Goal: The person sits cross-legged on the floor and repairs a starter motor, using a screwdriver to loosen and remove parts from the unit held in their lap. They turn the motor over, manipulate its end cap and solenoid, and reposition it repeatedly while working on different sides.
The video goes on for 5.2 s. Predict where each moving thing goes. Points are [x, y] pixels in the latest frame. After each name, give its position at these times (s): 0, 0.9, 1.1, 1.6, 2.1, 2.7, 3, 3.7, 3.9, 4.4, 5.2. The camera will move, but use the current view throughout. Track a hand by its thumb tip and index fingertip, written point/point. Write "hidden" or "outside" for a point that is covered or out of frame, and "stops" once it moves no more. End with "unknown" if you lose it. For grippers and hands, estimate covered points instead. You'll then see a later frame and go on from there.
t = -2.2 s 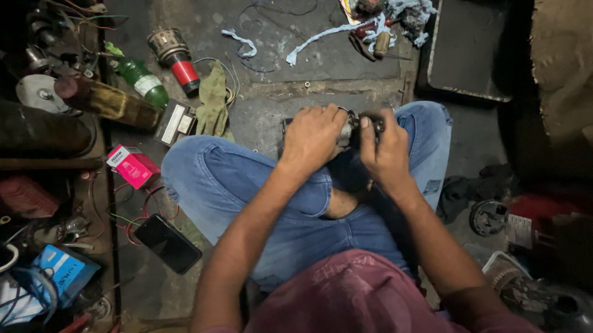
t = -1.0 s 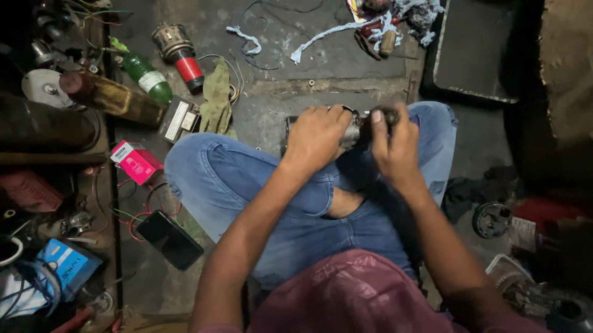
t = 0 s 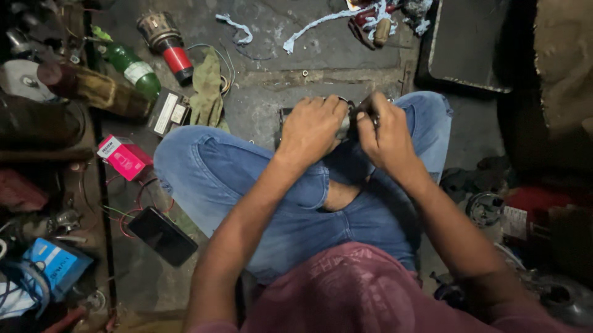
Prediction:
dark-handled screwdriver: [369, 111] [430, 96] [405, 98] [377, 88] [366, 87] [352, 88] [379, 75] [359, 81] [361, 76] [354, 72] [336, 65]
right hand: [361, 113]/[368, 112] [411, 93]/[415, 87] [402, 94]/[398, 92] [380, 88]/[376, 81] [357, 91]/[366, 68] [339, 82]/[348, 68] [372, 69]/[387, 49] [355, 88]/[366, 74] [351, 81]/[360, 59] [346, 75]/[351, 50] [336, 84]/[346, 53]

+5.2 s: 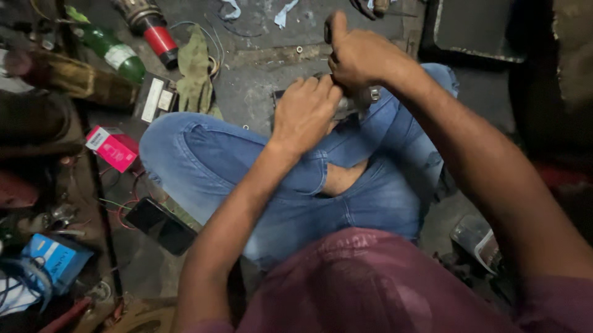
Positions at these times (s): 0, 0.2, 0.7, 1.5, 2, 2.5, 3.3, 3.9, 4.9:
metal starter motor: [322, 105] [324, 105] [324, 101] [319, 104] [318, 104] [327, 99] [333, 94] [334, 93] [329, 93]
dark-handled screwdriver: [331, 39] [337, 35] [380, 60] [371, 59] [366, 53] [446, 28] [368, 132] [370, 126] [379, 94]
left hand: [330, 111]/[332, 97] [335, 114]/[335, 89] [333, 118]/[335, 87] [332, 112]/[336, 88] [333, 100]/[335, 87] [337, 105]/[332, 82] [343, 107]/[330, 81] [347, 109]/[331, 80] [350, 107]/[333, 77]
right hand: [332, 60]/[342, 25] [326, 49]/[337, 12] [367, 62]/[386, 41] [360, 61]/[376, 39] [355, 59]/[373, 28] [433, 32]/[468, 10] [361, 134]/[366, 117] [361, 126]/[366, 111] [377, 94]/[375, 92]

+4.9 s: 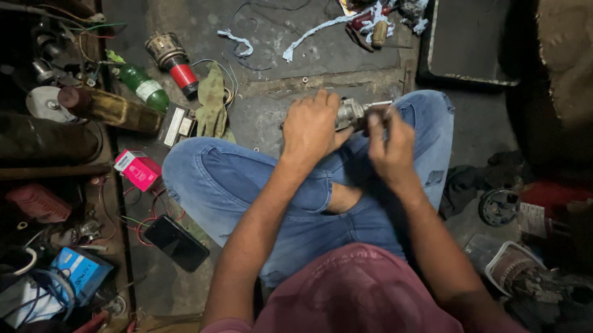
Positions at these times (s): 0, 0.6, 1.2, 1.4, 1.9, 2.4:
dark-handled screwdriver: [375, 117] [383, 135] [374, 133] [373, 117] [385, 132] [373, 140]
right hand: [373, 117]/[372, 115] [380, 135]/[376, 126] [370, 132]/[372, 123] [368, 113]/[369, 111] [387, 126]/[387, 121] [372, 143]/[372, 134]

